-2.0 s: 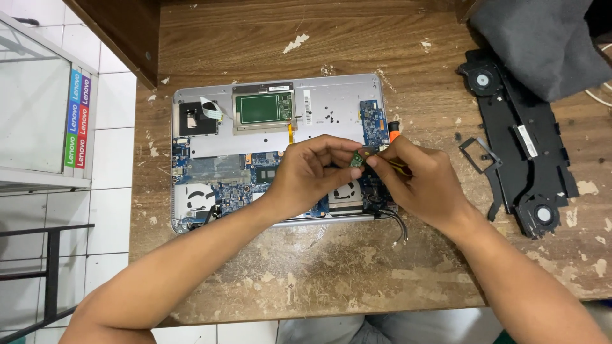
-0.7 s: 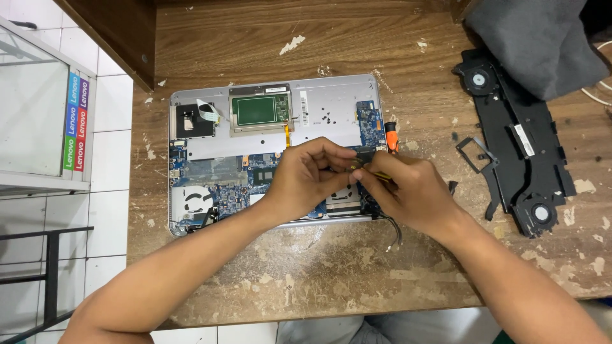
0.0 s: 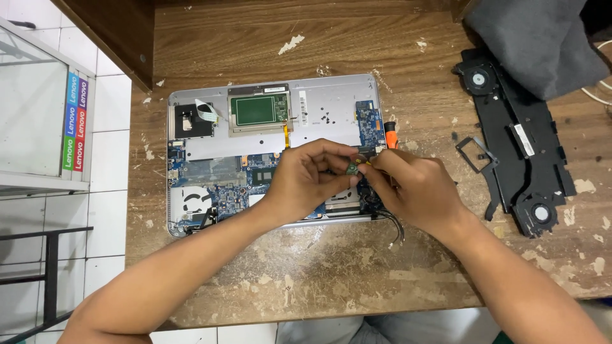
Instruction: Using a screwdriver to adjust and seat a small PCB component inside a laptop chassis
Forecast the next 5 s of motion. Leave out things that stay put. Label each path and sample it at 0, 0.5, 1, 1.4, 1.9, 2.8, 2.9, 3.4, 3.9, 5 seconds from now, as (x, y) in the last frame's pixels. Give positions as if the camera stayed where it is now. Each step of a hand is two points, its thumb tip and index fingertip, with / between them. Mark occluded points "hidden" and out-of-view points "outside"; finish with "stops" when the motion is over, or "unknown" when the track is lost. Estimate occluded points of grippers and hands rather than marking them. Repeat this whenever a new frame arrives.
yellow-handled brush: (384, 172) (385, 170) (384, 171) (384, 171) (380, 176) (394, 159) (382, 175) (384, 170) (382, 174) (398, 155)
left hand: (356, 183)/(356, 153) (357, 182)/(359, 153) (357, 183)/(358, 153) (357, 181)/(357, 153) (358, 182)/(358, 155) (351, 176)/(349, 141) (351, 174)/(348, 141) (349, 176)/(348, 138) (351, 176)/(349, 138) (352, 177)/(350, 146)
right hand: (369, 167)/(377, 174) (369, 167)/(379, 169) (367, 170)/(375, 172) (367, 170)/(376, 173) (363, 175)/(374, 175) (376, 157)/(385, 165) (362, 174)/(371, 176) (367, 170)/(375, 175) (364, 172)/(371, 177) (377, 148)/(388, 160)

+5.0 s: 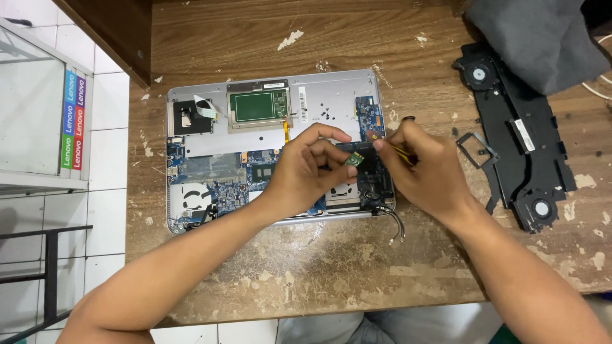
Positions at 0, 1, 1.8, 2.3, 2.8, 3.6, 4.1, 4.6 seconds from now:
small green circuit board: (355, 160) (352, 157) (349, 150) (346, 146) (342, 143) (339, 141) stops
yellow-handled brush: (399, 151) (391, 160) (380, 155) (376, 164) (376, 147) stops
left hand: (352, 174)/(350, 142) (354, 172)/(355, 147) (349, 162)/(348, 134) (348, 157)/(347, 132) (342, 152)/(335, 119) (338, 148)/(328, 117) (337, 148)/(326, 119) (337, 145)/(324, 122)
right hand: (377, 144)/(388, 156) (372, 157)/(379, 161) (375, 153)/(360, 144) (374, 162)/(351, 150) (382, 155)/(361, 139) (382, 154)/(367, 145) (380, 156)/(367, 153) (380, 159)/(366, 155)

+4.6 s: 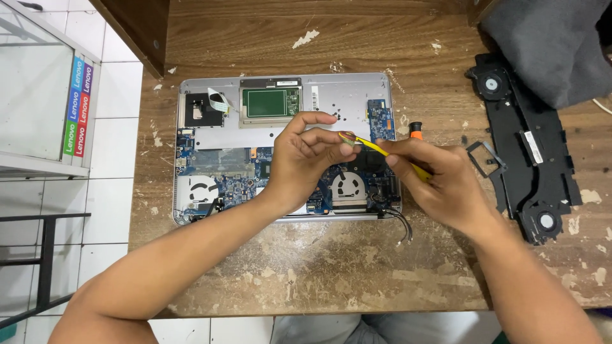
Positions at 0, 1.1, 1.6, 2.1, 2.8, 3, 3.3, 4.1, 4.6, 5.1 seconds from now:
right hand: (391, 161)/(377, 156) (392, 164)/(375, 157) (389, 164)/(373, 159) (394, 164)/(378, 157) (396, 164)/(381, 158) (394, 165)/(378, 161) (397, 162)/(381, 158) (394, 162)/(379, 156) (394, 158)/(384, 153) (399, 153)/(391, 140)

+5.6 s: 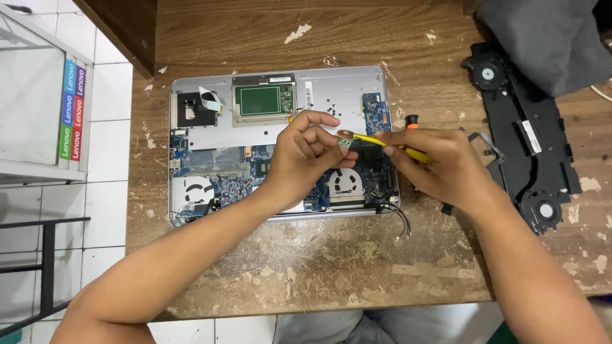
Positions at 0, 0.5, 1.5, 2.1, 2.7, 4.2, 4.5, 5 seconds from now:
small green circuit board: (344, 141) (343, 139) (351, 146) (354, 154) (358, 156) (362, 157) (360, 155) (358, 153)
yellow-handled brush: (385, 144) (390, 134) (401, 135) (388, 150) (416, 127) (390, 148) (410, 129) (403, 140)
left hand: (343, 148)/(340, 126) (340, 147)/(343, 119) (342, 153)/(342, 122) (346, 158)/(344, 128) (354, 162)/(345, 134) (356, 166)/(345, 136) (355, 162)/(344, 132) (353, 161)/(344, 136)
right hand: (388, 145)/(376, 141) (392, 139)/(386, 136) (398, 126)/(407, 146) (377, 146)/(390, 157) (408, 123)/(425, 129) (379, 151)/(395, 144) (402, 123)/(422, 126) (393, 140)/(409, 136)

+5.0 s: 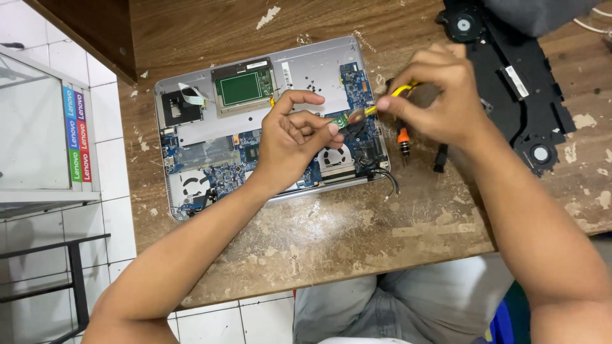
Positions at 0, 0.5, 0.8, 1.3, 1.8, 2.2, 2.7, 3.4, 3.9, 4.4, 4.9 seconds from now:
yellow-handled brush: (383, 102) (368, 116) (385, 97) (368, 113) (374, 106) (373, 110) (392, 91) (371, 112) (371, 111) (382, 100) (392, 94)
right hand: (373, 103)/(390, 97) (360, 127)/(372, 110) (373, 100)/(392, 92) (357, 118)/(376, 108) (368, 112)/(381, 100) (365, 113)/(381, 100) (379, 91)/(404, 86) (360, 115)/(377, 106) (362, 115)/(382, 105) (370, 104)/(389, 96) (377, 96)/(401, 91)

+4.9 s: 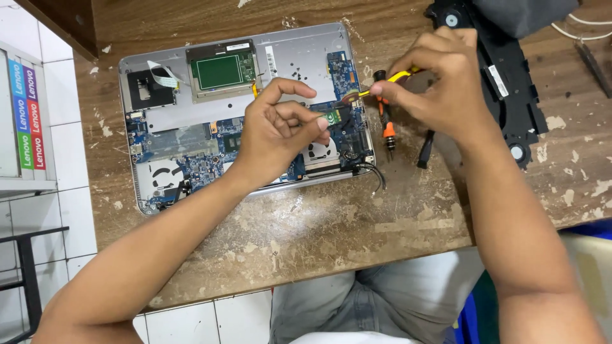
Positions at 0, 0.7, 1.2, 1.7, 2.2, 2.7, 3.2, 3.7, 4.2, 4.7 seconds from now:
yellow-handled brush: (381, 86) (369, 101) (384, 84) (386, 85) (373, 100) (361, 108) (369, 95) (384, 78) (384, 83) (370, 103)
right hand: (366, 88)/(390, 84) (359, 104)/(373, 92) (369, 88)/(393, 77) (372, 83)/(396, 80) (362, 98)/(381, 92) (351, 116)/(371, 100) (358, 98)/(380, 87) (373, 76)/(400, 76) (371, 81)/(395, 82) (356, 104)/(376, 98)

